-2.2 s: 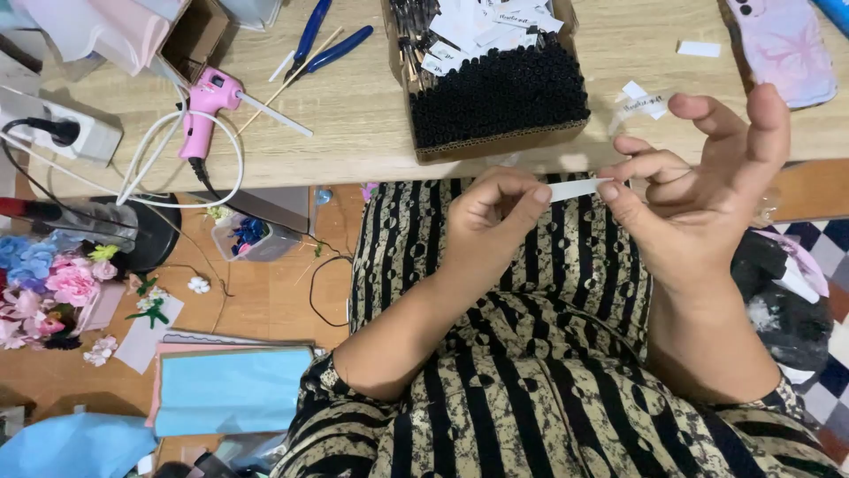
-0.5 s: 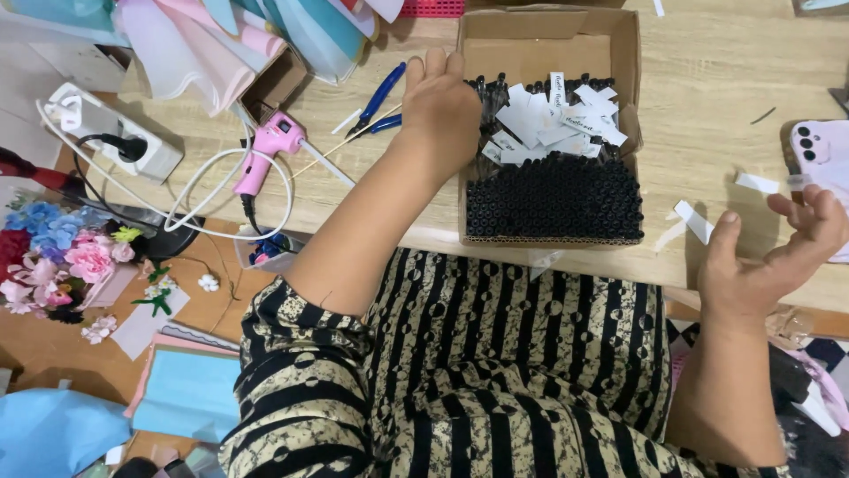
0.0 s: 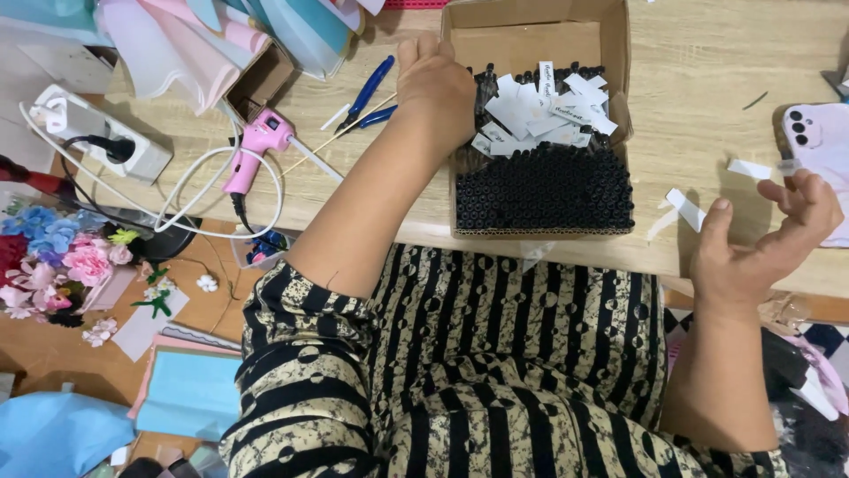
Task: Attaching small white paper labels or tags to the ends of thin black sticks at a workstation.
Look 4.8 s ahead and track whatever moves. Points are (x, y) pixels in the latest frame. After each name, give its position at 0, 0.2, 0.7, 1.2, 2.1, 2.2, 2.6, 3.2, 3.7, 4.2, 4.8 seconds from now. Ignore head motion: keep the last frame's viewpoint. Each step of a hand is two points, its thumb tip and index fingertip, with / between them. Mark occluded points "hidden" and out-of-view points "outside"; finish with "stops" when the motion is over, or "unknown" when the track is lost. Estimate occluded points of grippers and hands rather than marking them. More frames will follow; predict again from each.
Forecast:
clear sticker with black lettering: (785, 167) (786, 166) (788, 162) (786, 164) (796, 174) (798, 177) (789, 196) (651, 256) (647, 279) (613, 285) (615, 285)
thin black pen-like stick: hidden hidden hidden hidden (499, 113) (507, 139) (476, 199) (544, 277) (588, 299) stops
left hand: (446, 114)/(452, 109) (442, 112)/(452, 117) (452, 117)/(454, 100) (450, 117)/(454, 104) (501, 132)/(484, 139) (505, 159)/(491, 164) (486, 231)/(491, 222) (546, 315)/(547, 284) (594, 340)/(584, 301) (599, 342)/(578, 301) (600, 339)/(585, 299)
right hand: (733, 200)/(810, 179) (733, 201)/(809, 178) (735, 197)/(811, 174) (735, 197)/(810, 174) (746, 203)/(819, 184) (750, 204)/(823, 188) (764, 238)/outside (690, 303)/(824, 217) (666, 308)/(815, 234) (630, 317)/(773, 258) (607, 307)/(757, 267)

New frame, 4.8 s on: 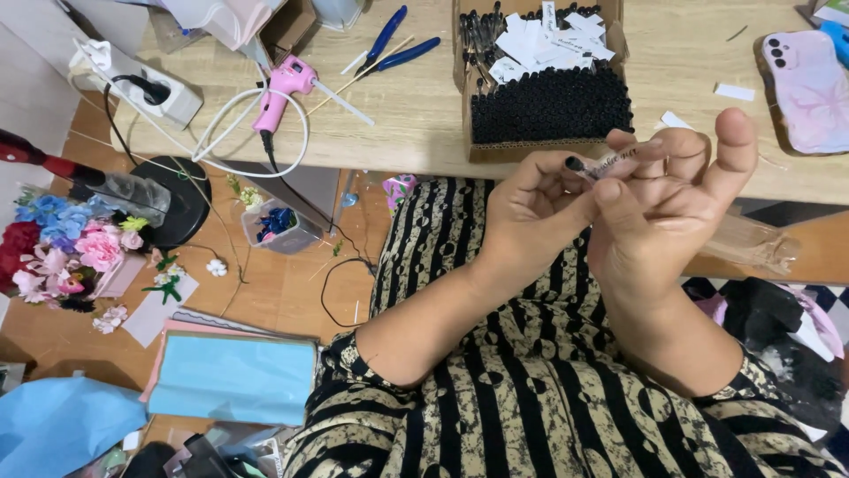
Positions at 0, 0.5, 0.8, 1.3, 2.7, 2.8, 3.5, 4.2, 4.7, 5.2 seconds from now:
clear sticker with black lettering: (614, 161) (611, 161) (611, 163) (608, 160) (597, 172) (597, 172) (594, 187) (593, 185) (593, 185) (595, 192)
thin black pen-like stick: (586, 173) (583, 177) (581, 179) (582, 172) (586, 180) (587, 181) (590, 188) (589, 188) (589, 186) (590, 196)
left hand: (603, 200)/(589, 169) (598, 204)/(586, 172) (598, 206)/(587, 171) (581, 194)/(584, 166) (577, 189)/(583, 167) (578, 193)/(583, 169) (586, 208)/(572, 159) (580, 208)/(559, 156) (588, 203)/(587, 177) (590, 207)/(584, 185)
right hand: (608, 182)/(732, 121) (597, 185)/(727, 125) (594, 184)/(727, 127) (592, 176)/(734, 123) (612, 148)/(729, 89) (615, 149)/(734, 97) (632, 183)/(757, 179) (624, 183)/(744, 184) (629, 182)/(750, 177) (627, 177)/(756, 158)

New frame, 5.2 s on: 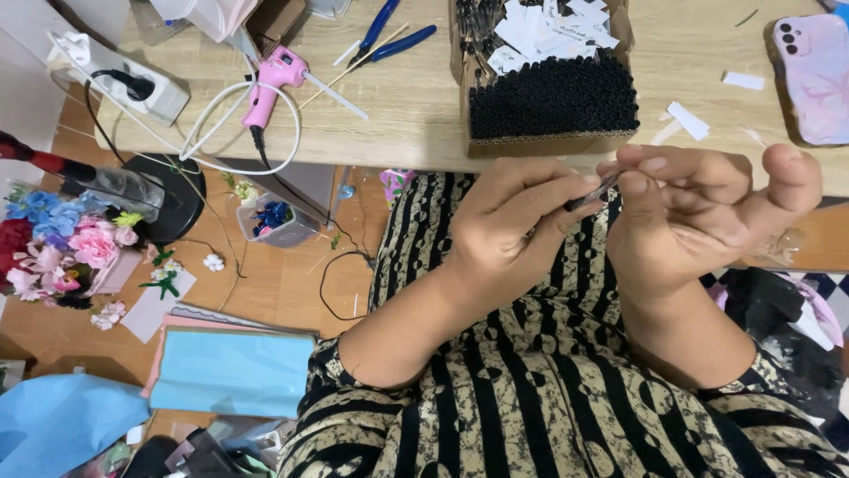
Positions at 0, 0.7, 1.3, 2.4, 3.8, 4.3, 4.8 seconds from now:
clear sticker with black lettering: (600, 190) (609, 198) (623, 192) (606, 190) (608, 182) (609, 180) (590, 175)
thin black pen-like stick: (594, 194) (606, 199) (617, 194) (595, 195) (601, 186) (605, 182) (584, 178)
left hand: (594, 205)/(589, 183) (585, 225)/(589, 193) (598, 219)/(598, 222) (589, 214)/(585, 192) (587, 206)/(581, 192) (598, 190)/(596, 179) (556, 183)/(567, 168)
right hand: (633, 173)/(772, 154) (636, 198)/(755, 215) (629, 197)/(754, 207) (626, 174)/(779, 137) (636, 164)/(775, 104) (631, 151)/(744, 74) (598, 181)/(657, 96)

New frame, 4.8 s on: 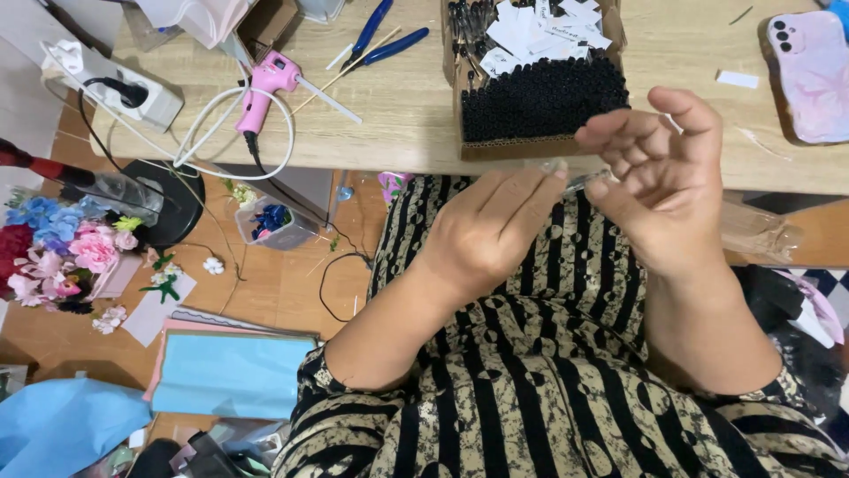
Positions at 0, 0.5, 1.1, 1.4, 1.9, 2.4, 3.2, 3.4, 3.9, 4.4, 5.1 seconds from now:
thin black pen-like stick: (578, 183) (556, 176) (548, 158) (554, 147) (548, 21) (485, 9) (486, 12) (486, 12) (486, 12) hidden hidden
left hand: (550, 188)/(561, 173) (525, 176)/(542, 162) (531, 163)/(538, 153) (526, 152)/(537, 140) (488, 107)/(456, 51) (415, 91)/(401, 63) (409, 95)/(402, 68) (407, 94)/(400, 68) (407, 97)/(401, 71) (406, 96)/(401, 69) (401, 90)/(404, 71)
right hand: (593, 184)/(651, 101) (570, 183)/(631, 99) (568, 176)/(610, 77) (561, 167)/(597, 79) (564, 38)/outside (488, 15)/outside (493, 32)/outside (488, 55)/outside (522, 43)/outside (504, 63)/(480, 14) (532, 7)/outside

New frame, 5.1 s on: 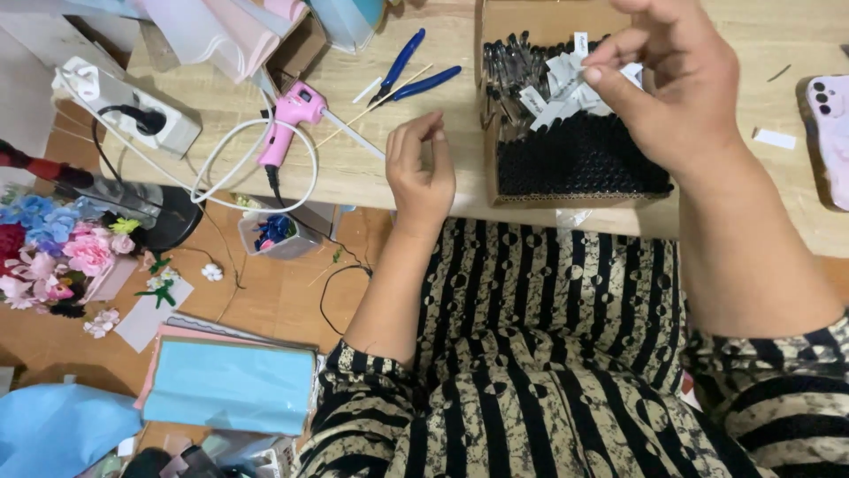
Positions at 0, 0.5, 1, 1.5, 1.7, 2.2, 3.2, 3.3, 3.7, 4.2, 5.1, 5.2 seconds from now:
small white paper label: (572, 85) (604, 229) (651, 297) (643, 323) (637, 322) (624, 319) (612, 312) (613, 312) (608, 311) stops
left hand: (435, 135)/(440, 116) (600, 234)/(597, 227) (654, 309)/(657, 304) (655, 336)/(664, 328) (649, 336)/(656, 325) (638, 327)/(643, 316) (623, 316)/(627, 307) (624, 316)/(626, 308) (622, 315)/(622, 307) (620, 316)/(621, 307) (616, 311)/(615, 303) (615, 310)/(614, 302)
right hand: (587, 67)/(618, 5) (614, 235)/(675, 176) (670, 293)/(749, 212) (666, 304)/(737, 238) (662, 306)/(726, 238) (648, 304)/(708, 235) (643, 298)/(696, 235) (643, 296)/(692, 234) (637, 297)/(685, 235) (636, 297)/(678, 237) stops

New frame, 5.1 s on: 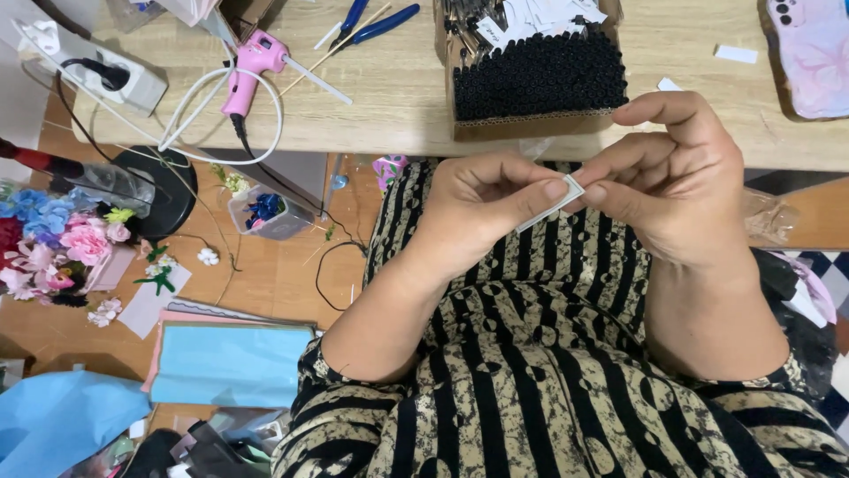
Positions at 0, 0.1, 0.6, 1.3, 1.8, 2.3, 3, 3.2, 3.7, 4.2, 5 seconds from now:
right hand: (587, 191)/(619, 123) (588, 191)/(620, 124) (588, 191)/(620, 122) (586, 189)/(616, 120) (588, 183)/(625, 115) (592, 186)/(629, 116) (590, 191)/(632, 115) (587, 190)/(640, 114) (588, 190)/(649, 111) (589, 186)/(649, 114) (588, 195)/(643, 114)

